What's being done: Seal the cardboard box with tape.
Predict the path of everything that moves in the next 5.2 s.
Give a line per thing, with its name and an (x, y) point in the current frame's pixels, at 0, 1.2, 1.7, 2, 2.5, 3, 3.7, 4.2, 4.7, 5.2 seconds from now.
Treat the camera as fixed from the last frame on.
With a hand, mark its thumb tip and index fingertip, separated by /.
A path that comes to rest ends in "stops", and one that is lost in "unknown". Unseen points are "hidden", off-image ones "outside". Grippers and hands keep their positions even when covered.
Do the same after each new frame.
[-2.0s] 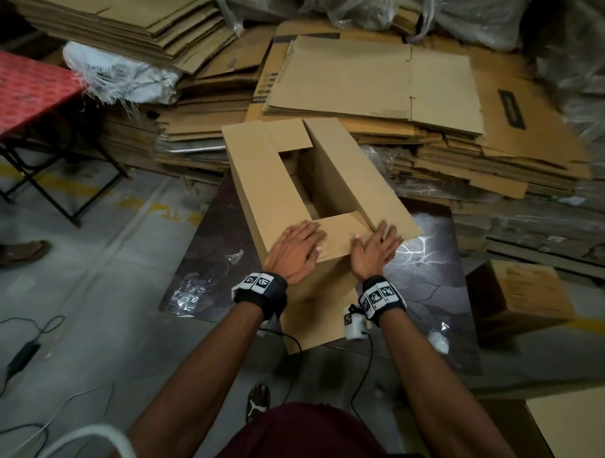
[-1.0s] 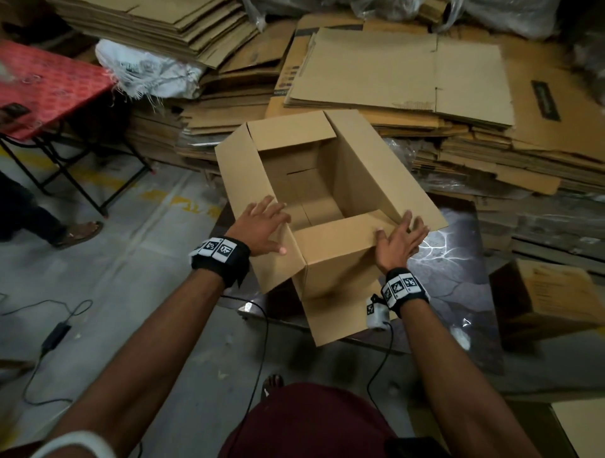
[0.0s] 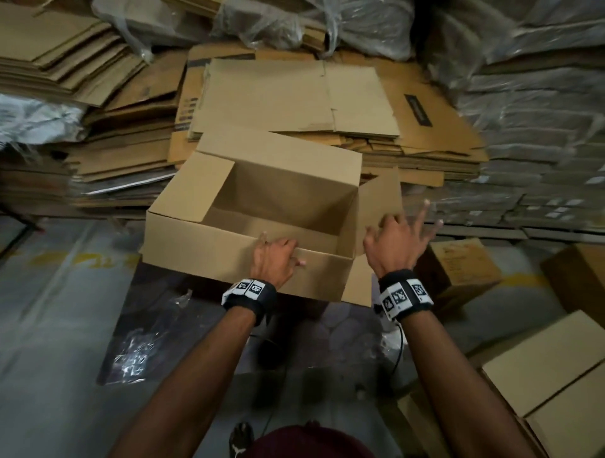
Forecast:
brown cardboard box with stapled seam: (274, 217) (296, 205) (279, 194) (270, 196) (272, 201) (283, 200) (277, 196) (277, 193) (283, 211) (293, 227)
left hand: (305, 259)/(293, 249) (221, 212)/(222, 202) (197, 186)/(198, 174) (166, 199)/(139, 187) (186, 218)/(163, 209) (229, 230)/(222, 216) (211, 235)/(170, 228) (218, 240)/(176, 227) (218, 183)/(195, 161) (233, 187)/(213, 170)
right hand: (370, 228)/(382, 233) (261, 233)/(264, 221) (261, 235)/(265, 223) (264, 240)/(265, 223) (252, 237)/(265, 215) (299, 228)/(292, 206) (326, 245)/(357, 244) (325, 245)/(371, 236) (346, 195)/(380, 172) (350, 203)/(372, 182)

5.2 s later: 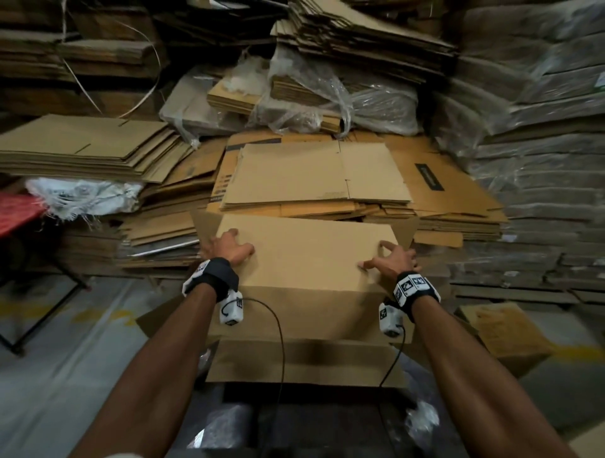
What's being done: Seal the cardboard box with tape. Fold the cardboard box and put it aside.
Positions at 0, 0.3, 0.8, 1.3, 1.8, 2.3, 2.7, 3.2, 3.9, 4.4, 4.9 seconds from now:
brown cardboard box with stapled seam: (307, 288) (302, 301) (300, 300) (287, 300) (263, 303) (266, 322) (263, 320) (261, 315) (269, 306) (286, 284) (305, 284)
left hand: (253, 251)/(237, 236) (255, 280)/(250, 264) (303, 347)/(322, 293) (283, 368)/(299, 307) (247, 361)/(264, 315) (215, 397)/(222, 363) (245, 399)/(247, 368) (250, 385)/(245, 381) (243, 351)/(238, 315) (209, 347)/(221, 277) (240, 277)/(242, 260)
right hand: (361, 266)/(383, 245) (353, 292)/(368, 268) (363, 290)/(374, 279) (357, 320)/(364, 289) (333, 340)/(333, 307) (299, 381)/(304, 355) (302, 412)/(307, 374) (300, 429)/(304, 384) (320, 339)/(310, 323) (344, 279)/(331, 265) (362, 275)/(352, 260)

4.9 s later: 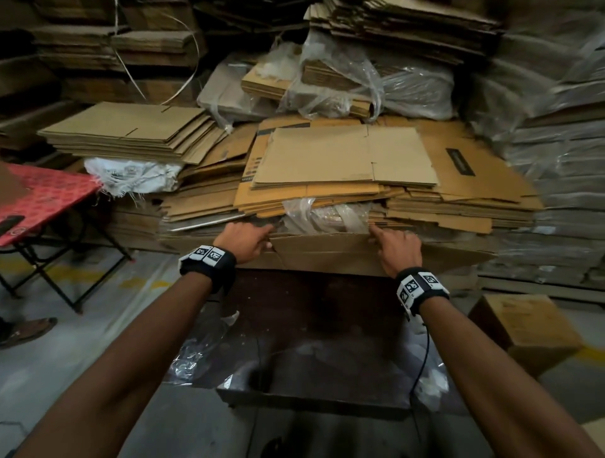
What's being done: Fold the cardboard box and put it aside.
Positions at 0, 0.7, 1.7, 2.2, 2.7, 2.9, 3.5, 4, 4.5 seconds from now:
brown cardboard box with stapled seam: (326, 250) (322, 271) (334, 79) (339, 71) (346, 85) (345, 125) (346, 143) (334, 146) (334, 146)
left hand: (268, 241)/(270, 226) (272, 273)/(280, 258) (273, 77)/(272, 69) (289, 84)/(295, 71) (303, 104)/(314, 92) (304, 150)/(316, 139) (306, 181)/(314, 171) (315, 194)/(317, 185) (372, 283)/(380, 271)
right hand: (379, 244)/(371, 231) (362, 278)/(359, 257) (407, 59)/(401, 52) (393, 66)/(386, 56) (392, 98)/(382, 87) (387, 157)/(371, 140) (382, 185)/(368, 168) (372, 197)/(367, 185) (416, 312)/(421, 301)

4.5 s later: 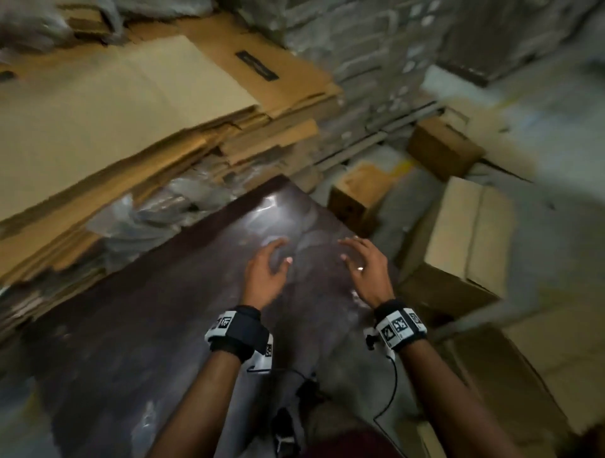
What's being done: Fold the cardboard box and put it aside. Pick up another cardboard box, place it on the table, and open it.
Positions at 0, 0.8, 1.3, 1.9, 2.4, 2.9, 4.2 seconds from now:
brown cardboard box with taped bottom: (544, 373) (544, 373) (559, 353) (534, 366) (549, 368) outside (235, 277)
left hand: (290, 260)/(288, 243) (531, 327)/(537, 314) (519, 335)/(529, 334) (549, 337)/(546, 328) (586, 348)/(588, 326) outside (219, 305)/(184, 288)
right hand: (343, 258)/(339, 244) (604, 399)/outside (588, 409)/(598, 411) outside outside outside (286, 261)/(281, 235)

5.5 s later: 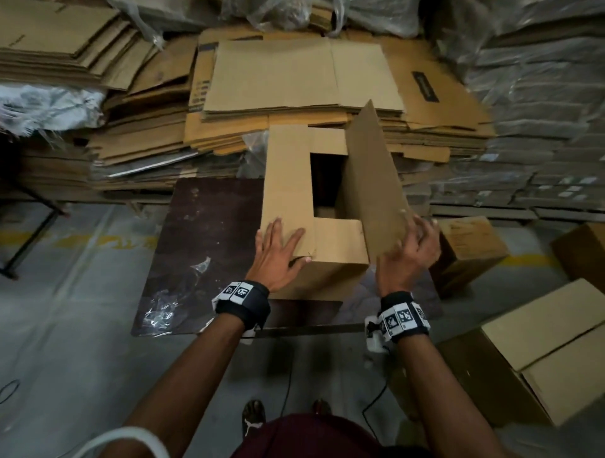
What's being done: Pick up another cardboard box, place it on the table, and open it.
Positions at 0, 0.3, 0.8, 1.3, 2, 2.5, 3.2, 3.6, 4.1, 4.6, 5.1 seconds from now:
brown cardboard box with taped bottom: (321, 212) (327, 211) (321, 206) (300, 211) (288, 211) (309, 222) (316, 209) (316, 206) (308, 203) (296, 205) (284, 196)
left hand: (308, 256)/(302, 228) (310, 255)/(306, 228) (267, 229)/(248, 203) (257, 253)/(229, 241) (262, 252)/(221, 234) (252, 254)/(232, 227) (246, 241)/(229, 218) (270, 229)/(272, 214) (204, 208)/(200, 198) (224, 238)/(213, 232) (305, 235)/(305, 217)
right hand: (396, 248)/(407, 213) (358, 259)/(373, 244) (347, 267)/(344, 239) (323, 270)/(319, 245) (334, 273)/(315, 251) (309, 286)/(325, 253) (305, 251)/(314, 236) (300, 238)/(309, 236) (297, 236)/(306, 235) (262, 237)/(278, 231) (338, 212)/(346, 220)

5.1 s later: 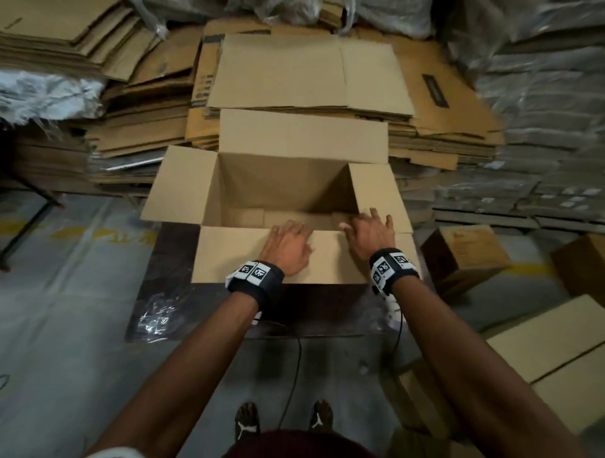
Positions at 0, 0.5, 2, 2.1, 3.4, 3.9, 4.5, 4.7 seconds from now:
brown cardboard box with taped bottom: (288, 203) (312, 205) (306, 201) (304, 201) (309, 219) (307, 219) (313, 194) (312, 172)
left hand: (309, 245)/(310, 226) (320, 246)/(314, 225) (267, 262)/(271, 225) (262, 262)/(257, 227) (239, 213)/(227, 182) (233, 239)/(204, 248) (254, 212)/(199, 169) (245, 179)/(211, 137)
right hand: (345, 222)/(352, 230) (388, 233)/(423, 219) (345, 239)/(346, 220) (347, 248)/(357, 230) (373, 223)/(380, 189) (379, 235)/(406, 247) (364, 207)/(409, 174) (373, 173)/(394, 143)

